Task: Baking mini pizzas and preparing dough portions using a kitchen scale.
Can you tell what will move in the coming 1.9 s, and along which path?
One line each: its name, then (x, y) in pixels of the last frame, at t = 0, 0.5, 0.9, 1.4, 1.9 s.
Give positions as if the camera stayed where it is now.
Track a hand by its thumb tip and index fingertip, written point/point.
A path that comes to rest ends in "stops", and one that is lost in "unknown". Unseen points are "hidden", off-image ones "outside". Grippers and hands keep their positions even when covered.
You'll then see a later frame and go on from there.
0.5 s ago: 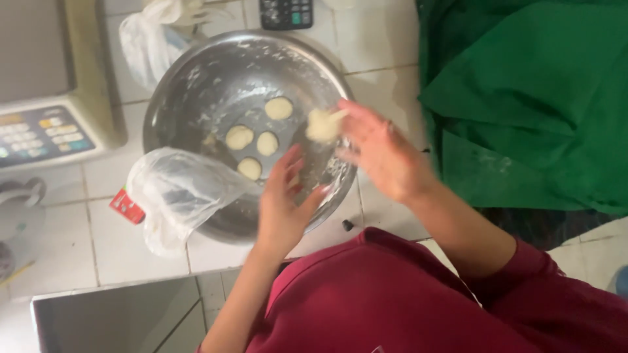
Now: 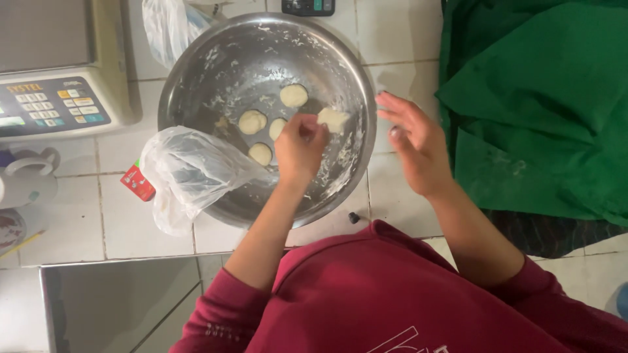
small dough piece: (333, 120) (307, 134) (307, 134) (307, 134) hidden
translucent white plastic bag: (193, 174) (215, 168) (233, 180) (307, 118) (308, 114)
left hand: (326, 129)/(317, 122) (224, 184)/(196, 141) (212, 174)/(204, 160) (223, 180)/(214, 163) (257, 100)/(250, 105)
right hand: (393, 128)/(386, 95) (355, 137)/(347, 130) (247, 203)/(226, 158) (394, 83)/(370, 50) (346, 97)/(360, 50)

